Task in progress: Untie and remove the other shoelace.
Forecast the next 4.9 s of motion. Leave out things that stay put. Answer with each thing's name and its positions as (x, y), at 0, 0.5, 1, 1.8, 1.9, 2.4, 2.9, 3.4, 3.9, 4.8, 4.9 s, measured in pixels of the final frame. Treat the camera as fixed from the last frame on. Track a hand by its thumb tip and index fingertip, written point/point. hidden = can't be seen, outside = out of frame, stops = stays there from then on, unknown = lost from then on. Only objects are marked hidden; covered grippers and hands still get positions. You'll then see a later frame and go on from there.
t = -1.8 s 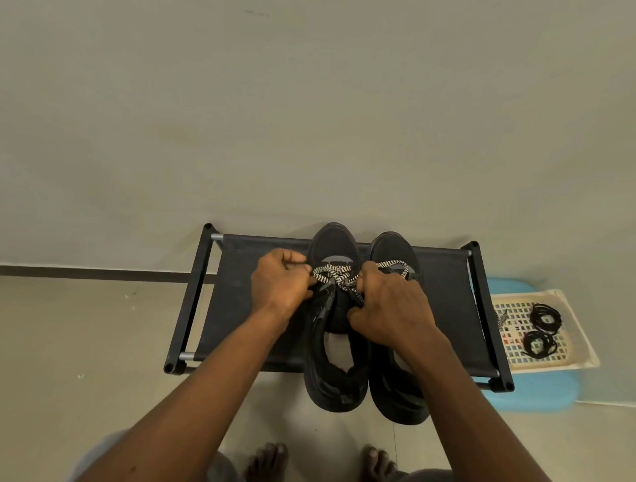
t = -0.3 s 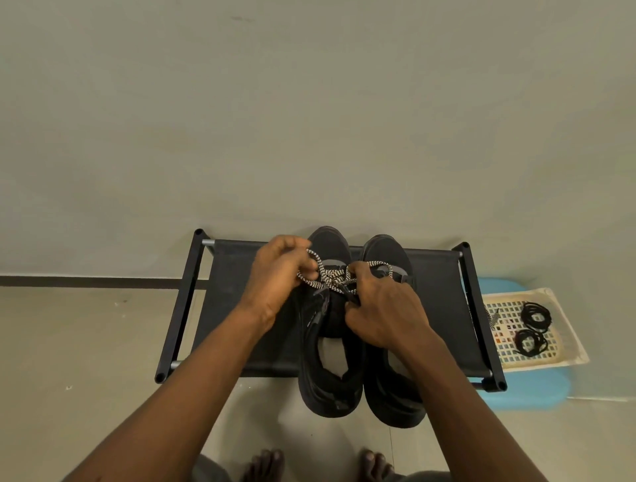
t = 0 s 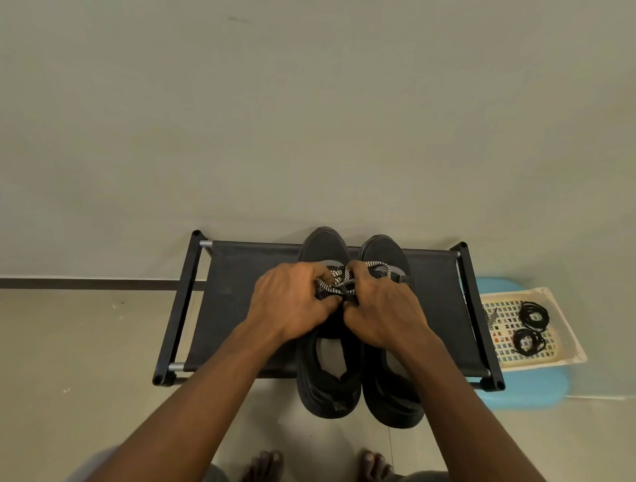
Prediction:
black and white striped shoelace: (334, 280) (333, 278) (324, 281) (329, 279) (329, 278) (321, 277) (322, 275) (326, 276) (331, 276) (325, 275) (326, 275)
left hand: (341, 293)/(332, 279) (314, 264)/(311, 273) (270, 249)/(281, 250) (336, 312)/(321, 255) (329, 306)/(317, 253) (328, 301)/(321, 263) (323, 300)/(318, 261) (324, 301)/(312, 263) (320, 299)/(308, 254) stops
right hand: (347, 298)/(349, 265) (348, 298)/(339, 254) (352, 298)/(346, 260) (335, 292)/(338, 265) (341, 293)/(342, 265) (329, 298)/(331, 280) (337, 284)/(336, 275) (339, 273)/(329, 257) (354, 254)/(350, 258) (332, 274)/(336, 274) (337, 268)/(337, 269)

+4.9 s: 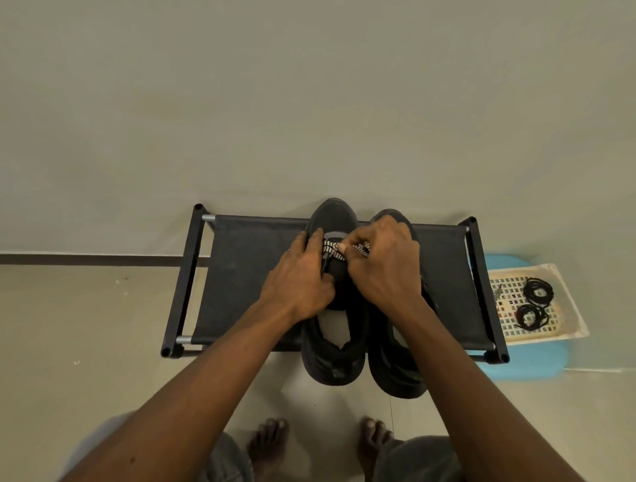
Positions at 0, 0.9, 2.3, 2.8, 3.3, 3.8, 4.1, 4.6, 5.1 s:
black and white striped shoelace: (334, 248) (350, 253) (341, 247) (350, 248) (332, 245) (351, 247) (344, 245) (337, 247) (350, 248)
left hand: (328, 277)/(317, 224) (327, 278)/(317, 226) (319, 233)/(317, 223) (340, 245)/(339, 247) (291, 207)/(298, 206) (340, 253)/(341, 254) (318, 229)/(323, 233) (299, 209)/(306, 209) (335, 249)/(334, 254)
right hand: (345, 242)/(345, 243) (368, 223)/(364, 227) (348, 261)/(364, 251) (347, 259)/(365, 250) (349, 260)/(365, 252) (346, 257)/(366, 250) (351, 260)/(367, 252) (349, 260)/(362, 252) (349, 259)/(360, 259)

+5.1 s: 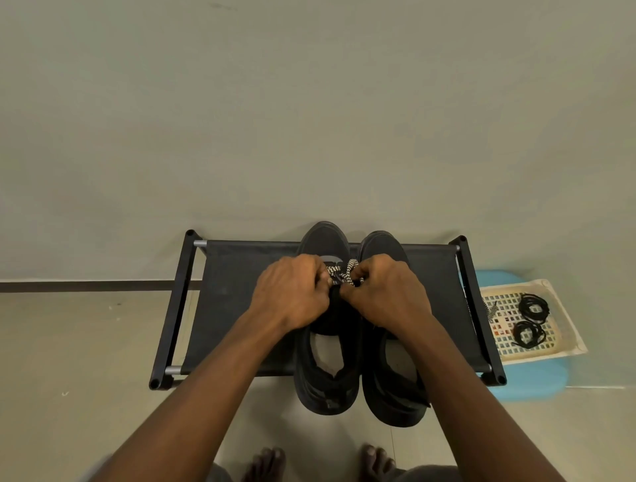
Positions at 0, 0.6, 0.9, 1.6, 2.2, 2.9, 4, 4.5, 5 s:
black and white striped shoelace: (341, 272) (333, 272) (338, 272) (332, 271) (323, 273) (333, 266) (324, 269) (344, 269) (320, 268)
left hand: (325, 274)/(325, 279) (306, 257)/(304, 271) (332, 286)/(329, 272) (308, 255)/(307, 266) (330, 300)/(316, 264) (313, 294)/(308, 256) (324, 295)/(311, 267) (318, 290)/(304, 250) (318, 289)/(305, 244)
right hand: (340, 283)/(351, 282) (344, 286)/(350, 276) (334, 286)/(351, 283) (343, 285)/(349, 283) (333, 284)/(328, 265) (362, 261)/(357, 261) (345, 257)/(343, 259) (369, 238)/(360, 228) (330, 266)/(334, 269)

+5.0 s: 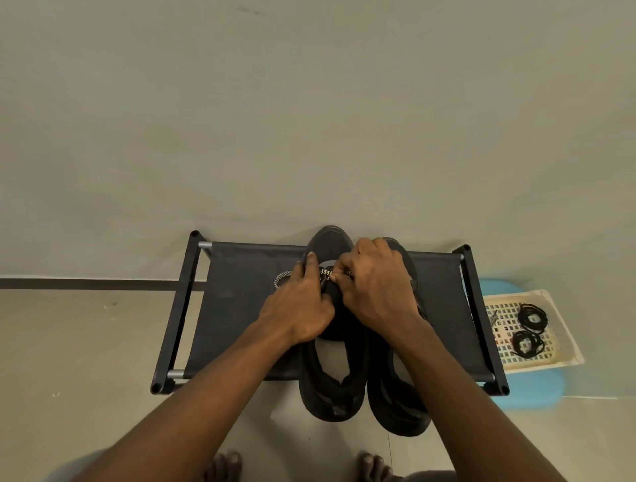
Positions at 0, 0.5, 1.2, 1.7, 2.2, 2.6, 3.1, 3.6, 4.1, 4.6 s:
black and white striped shoelace: (327, 273) (354, 273) (337, 274) (353, 276) (338, 270) (330, 277) (344, 277) (364, 278) (351, 274) (335, 270)
left hand: (325, 295)/(313, 248) (330, 291)/(313, 247) (330, 293)/(320, 261) (329, 291)/(318, 249) (333, 294)/(323, 262) (330, 291)/(319, 248) (328, 287)/(316, 246) (338, 287)/(327, 253) (333, 272)/(331, 274) (309, 253)/(311, 260)
right hand: (338, 271)/(342, 275) (397, 232)/(391, 237) (339, 272)/(341, 273) (377, 239)/(375, 247) (351, 249)/(346, 246) (339, 281)/(338, 287) (359, 260)/(348, 282) (417, 235)/(407, 242) (343, 294)/(353, 296) (343, 288)/(356, 290)

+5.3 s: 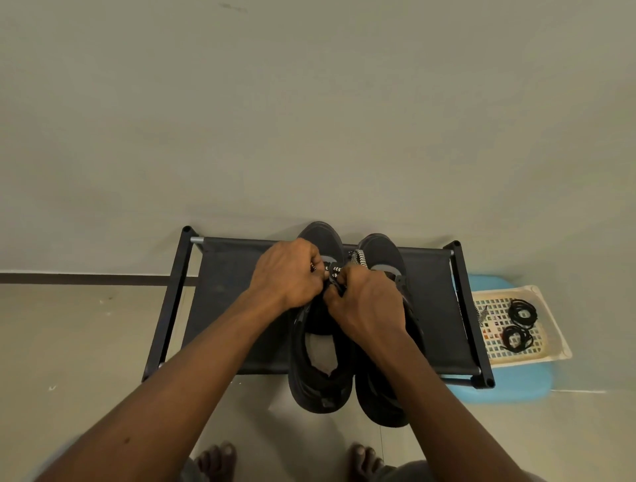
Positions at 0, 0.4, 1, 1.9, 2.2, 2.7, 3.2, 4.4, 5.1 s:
black and white striped shoelace: (335, 270) (317, 261) (328, 272) (302, 257) (326, 267) (310, 260) (314, 261) (288, 244) (293, 246)
left hand: (320, 268)/(319, 274) (295, 231)/(302, 232) (323, 277)/(325, 273) (267, 216)/(274, 212) (329, 271)/(326, 271) (292, 230)/(296, 245) (308, 264)/(302, 261) (268, 212)/(273, 216) (277, 231)/(276, 231)
right hand: (330, 280)/(342, 282) (342, 277)/(349, 281) (335, 276)/(347, 270) (341, 276)/(354, 273) (339, 276)/(354, 270) (340, 271)/(355, 267) (333, 273)/(350, 267) stops

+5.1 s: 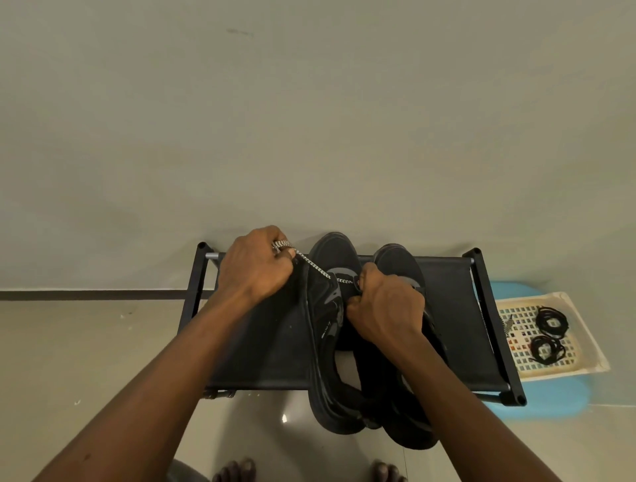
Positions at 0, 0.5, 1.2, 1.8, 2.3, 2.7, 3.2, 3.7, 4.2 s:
black and white striped shoelace: (307, 261) (309, 249) (321, 263) (288, 237) (331, 272) (306, 272) (306, 256) (323, 270) (301, 277)
left hand: (291, 247)/(289, 247) (290, 228)/(292, 228) (302, 253)/(305, 251) (251, 214)/(262, 217) (332, 277)/(321, 279) (302, 240)/(308, 255) (306, 254)/(301, 266) (320, 278)/(315, 277) (311, 278)/(307, 279)
right hand: (356, 290)/(367, 278) (355, 286)/(365, 278) (361, 286)/(372, 279) (358, 285)/(370, 282) (358, 286)/(370, 272) (361, 286)/(375, 287) (358, 286)/(372, 291) (354, 287)/(366, 282) (353, 288)/(361, 282)

